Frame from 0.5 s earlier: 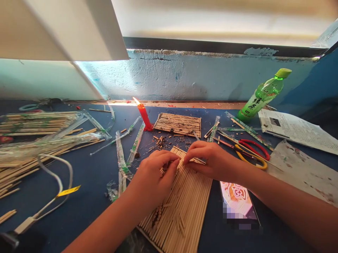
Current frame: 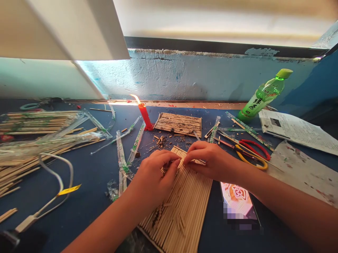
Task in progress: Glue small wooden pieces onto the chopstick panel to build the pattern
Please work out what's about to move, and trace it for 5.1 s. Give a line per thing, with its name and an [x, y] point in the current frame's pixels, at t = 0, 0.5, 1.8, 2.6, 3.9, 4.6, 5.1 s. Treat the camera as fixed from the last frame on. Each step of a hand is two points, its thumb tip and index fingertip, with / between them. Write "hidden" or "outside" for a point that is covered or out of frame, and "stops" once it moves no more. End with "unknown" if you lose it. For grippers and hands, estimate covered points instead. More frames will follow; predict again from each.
small cut chopstick piece: hidden hidden hidden hidden hidden [184, 168] [179, 155]
left hand: [179, 161]/[184, 162] [179, 162]/[183, 163] [180, 167]/[187, 168] [180, 167]/[186, 168] [177, 160]/[179, 162] [186, 165]/[189, 169] [180, 159]/[180, 157]
right hand: [188, 166]/[184, 167] [187, 166]/[185, 167] [187, 167]/[186, 168] [188, 166]/[184, 166] [189, 193]/[186, 198] [191, 177]/[191, 177] [196, 173]/[188, 173]

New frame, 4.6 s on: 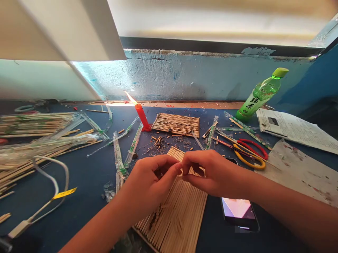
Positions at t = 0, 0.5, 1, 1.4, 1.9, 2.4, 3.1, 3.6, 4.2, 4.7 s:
translucent hot glue stick: [199, 142] [199, 142] [199, 142] [200, 143] [199, 139] [202, 124] [165, 101] [141, 101] stops
small cut chopstick piece: [181, 169] [176, 156] [177, 158] [178, 159] [177, 158] [176, 156] hidden hidden hidden hidden
small cut chopstick piece: [181, 175] [182, 168] [185, 176] [185, 182] stops
left hand: [182, 166]/[186, 170] [177, 160]/[177, 158] [178, 161]/[178, 159] [178, 164]/[177, 160] [177, 164]/[175, 160] [176, 160]/[174, 158] [177, 159]/[175, 169] [182, 165]/[179, 176] [227, 225]/[217, 216] [239, 238]/[221, 227]
right hand: [188, 178]/[188, 178] [193, 174]/[186, 174] [190, 180]/[185, 180] [201, 144]/[202, 141] [204, 145]/[203, 144] [205, 133]/[205, 133] [170, 105]/[166, 106] [152, 101]/[151, 106] stops

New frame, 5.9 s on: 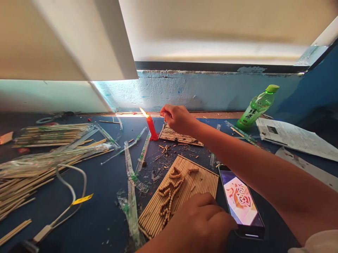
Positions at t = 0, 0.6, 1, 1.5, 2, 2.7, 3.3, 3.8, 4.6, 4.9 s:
translucent hot glue stick: [156, 115] [157, 114] [157, 114] [157, 114] [169, 111] [193, 145] [190, 149] [195, 142] [196, 143] [191, 153]
small cut chopstick piece: hidden hidden [216, 196] [212, 189] [193, 167] [178, 150] [177, 149] [177, 150] [178, 152] [176, 149]
left hand: [224, 224]/[236, 229] [223, 224]/[242, 228] [209, 196]/[218, 199] [205, 190]/[212, 193] [189, 169]/[189, 169] [177, 152]/[175, 151] [177, 152]/[174, 150] [177, 151]/[173, 151] [178, 153]/[175, 154] [176, 151]/[172, 152]
right hand: [166, 114]/[163, 118] [165, 115]/[163, 118] [165, 115]/[163, 119] [165, 115]/[164, 119] [177, 114]/[176, 119] [203, 147]/[199, 149] [201, 151]/[197, 153] [202, 146]/[198, 149] [201, 149]/[199, 152] [199, 156]/[196, 163]

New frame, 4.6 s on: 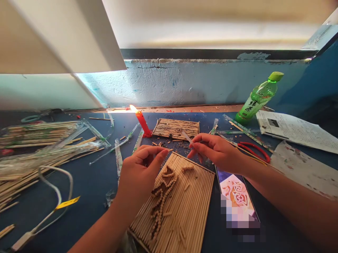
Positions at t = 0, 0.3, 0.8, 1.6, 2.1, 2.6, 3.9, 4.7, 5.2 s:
translucent hot glue stick: [190, 140] [184, 151] [194, 143] [197, 147] [195, 145] [192, 143] stops
small cut chopstick piece: [170, 150] [167, 148] [168, 150] [173, 153] [180, 159] [172, 157] [180, 166] stops
left hand: [168, 152]/[166, 153] [166, 149]/[162, 151] [168, 151]/[164, 153] [173, 156]/[170, 161] [180, 164]/[181, 167] [171, 157]/[174, 165] [177, 164]/[178, 167] stops
right hand: [194, 147]/[192, 150] [192, 155]/[189, 162] [196, 144]/[194, 151] [195, 148]/[201, 150] [182, 171]/[177, 159] [193, 160]/[190, 160] [188, 172]/[185, 172] [186, 175]/[185, 176] [187, 174]/[186, 177]

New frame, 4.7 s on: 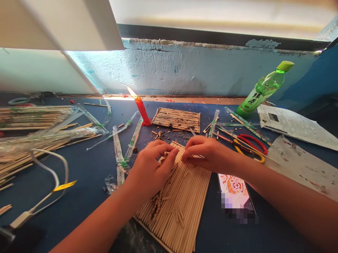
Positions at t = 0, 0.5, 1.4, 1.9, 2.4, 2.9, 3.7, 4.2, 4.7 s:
left hand: [178, 152]/[179, 156] [178, 152]/[180, 156] [177, 153]/[180, 157] [178, 152]/[180, 156] [178, 152]/[180, 157] [179, 154]/[179, 163] [180, 154]/[182, 161] stops

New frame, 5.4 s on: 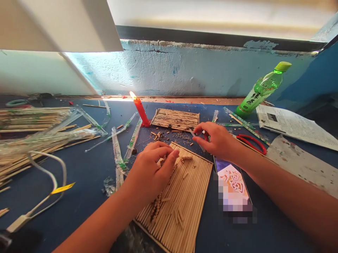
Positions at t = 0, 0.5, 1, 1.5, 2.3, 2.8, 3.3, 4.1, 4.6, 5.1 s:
translucent hot glue stick: [196, 138] [196, 134] [199, 129] [233, 94] [226, 94] [223, 53] outside [151, 91] [142, 93] [142, 92]
small cut chopstick piece: [185, 176] hidden hidden hidden hidden hidden [188, 171] [187, 160] [179, 153] [174, 147]
left hand: [178, 154]/[179, 161] [188, 183]/[186, 187] [185, 177]/[186, 186] [182, 175]/[179, 186] [176, 176]/[193, 175] [181, 177]/[186, 180] [179, 177]/[193, 176] [176, 167]/[184, 168] [177, 155]/[180, 155] [176, 147]/[174, 148]
right hand: [196, 139]/[196, 136] [199, 140]/[199, 136] [198, 135]/[196, 131] [230, 99]/[224, 101] [227, 101]/[219, 104] [224, 65]/[217, 72] outside [160, 96]/[161, 99] [150, 97]/[152, 100] [151, 95]/[154, 99]

